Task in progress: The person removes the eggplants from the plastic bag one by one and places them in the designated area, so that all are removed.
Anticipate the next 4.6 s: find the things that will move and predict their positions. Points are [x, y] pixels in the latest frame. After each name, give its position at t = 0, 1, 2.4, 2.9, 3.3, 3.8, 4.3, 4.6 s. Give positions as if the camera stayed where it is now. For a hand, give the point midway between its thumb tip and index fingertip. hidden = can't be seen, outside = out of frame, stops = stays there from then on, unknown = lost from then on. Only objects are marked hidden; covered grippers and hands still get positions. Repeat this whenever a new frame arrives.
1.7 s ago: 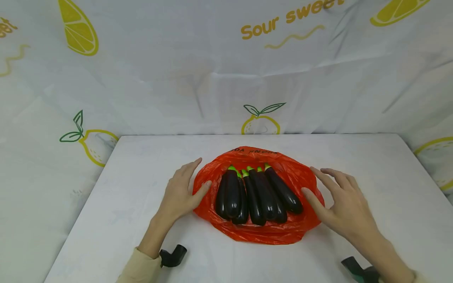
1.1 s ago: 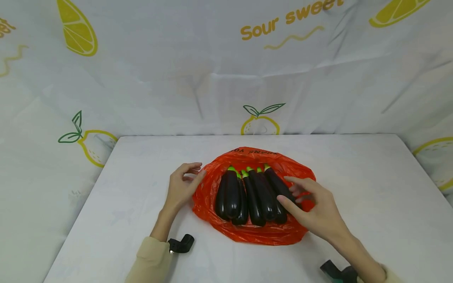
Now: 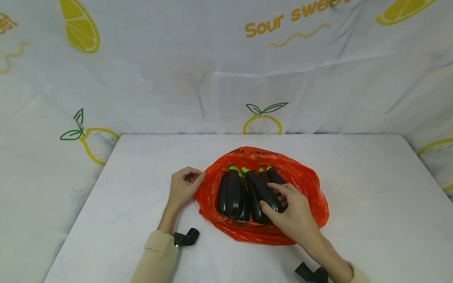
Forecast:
dark purple eggplant: [263, 191] [324, 171] [332, 183] stops
right hand: [270, 196] [335, 178] [342, 189] [344, 188] [345, 186] [333, 181] [305, 180] [282, 183]

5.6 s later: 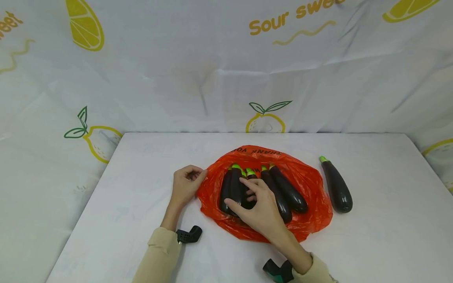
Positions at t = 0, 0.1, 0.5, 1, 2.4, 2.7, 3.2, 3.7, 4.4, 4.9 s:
dark purple eggplant: [236, 190] [237, 190] [238, 189] [244, 191] [300, 173] [315, 171] [347, 168] [356, 176] [355, 182] [354, 183]
right hand: [238, 191] [238, 191] [243, 192] [251, 196] [310, 181] [326, 179] [359, 176] [371, 180] [369, 186] [368, 186]

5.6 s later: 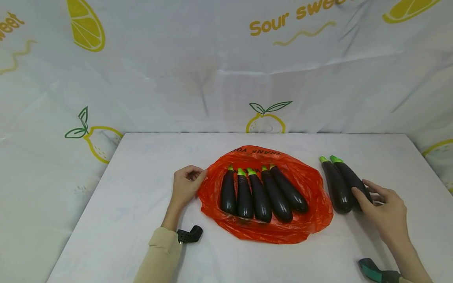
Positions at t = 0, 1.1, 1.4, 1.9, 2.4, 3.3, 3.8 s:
right hand: [368, 187] [362, 181] [350, 185] [327, 188] [313, 192] [298, 198] [299, 198]

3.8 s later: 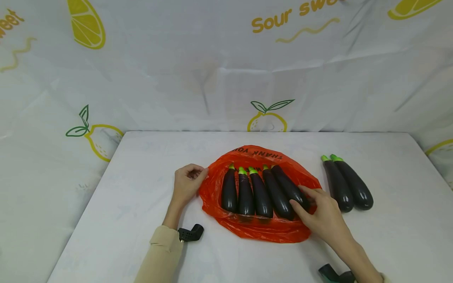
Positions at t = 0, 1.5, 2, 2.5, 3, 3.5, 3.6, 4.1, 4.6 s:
dark purple eggplant: [291, 188] [289, 189] [288, 192] [296, 189] [313, 181] [341, 172] [347, 170] [365, 166] [379, 173]
right hand: [301, 198] [301, 199] [301, 203] [310, 201] [331, 193] [359, 184] [364, 183] [384, 179] [399, 183]

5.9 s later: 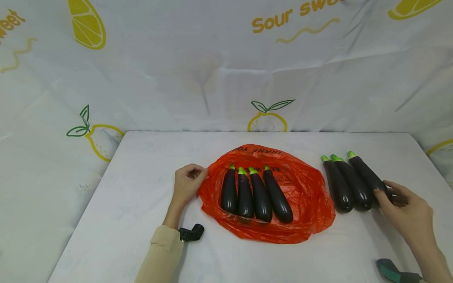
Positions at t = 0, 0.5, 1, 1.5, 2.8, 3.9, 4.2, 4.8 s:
right hand: [390, 189] [390, 188] [392, 188] [390, 183] [314, 192] [282, 205] [285, 205] [293, 201]

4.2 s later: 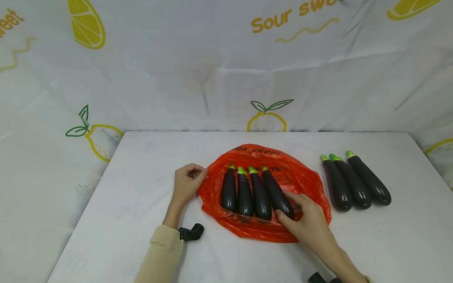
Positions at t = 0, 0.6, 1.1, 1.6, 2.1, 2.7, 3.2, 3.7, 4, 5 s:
dark purple eggplant: [278, 194] [284, 191] [285, 191] [284, 189] [288, 186] [319, 171] [353, 167] [379, 164] [389, 166] [385, 173]
right hand: [285, 204] [292, 200] [294, 200] [294, 200] [299, 198] [331, 185] [368, 176] [397, 174] [409, 175] [405, 180]

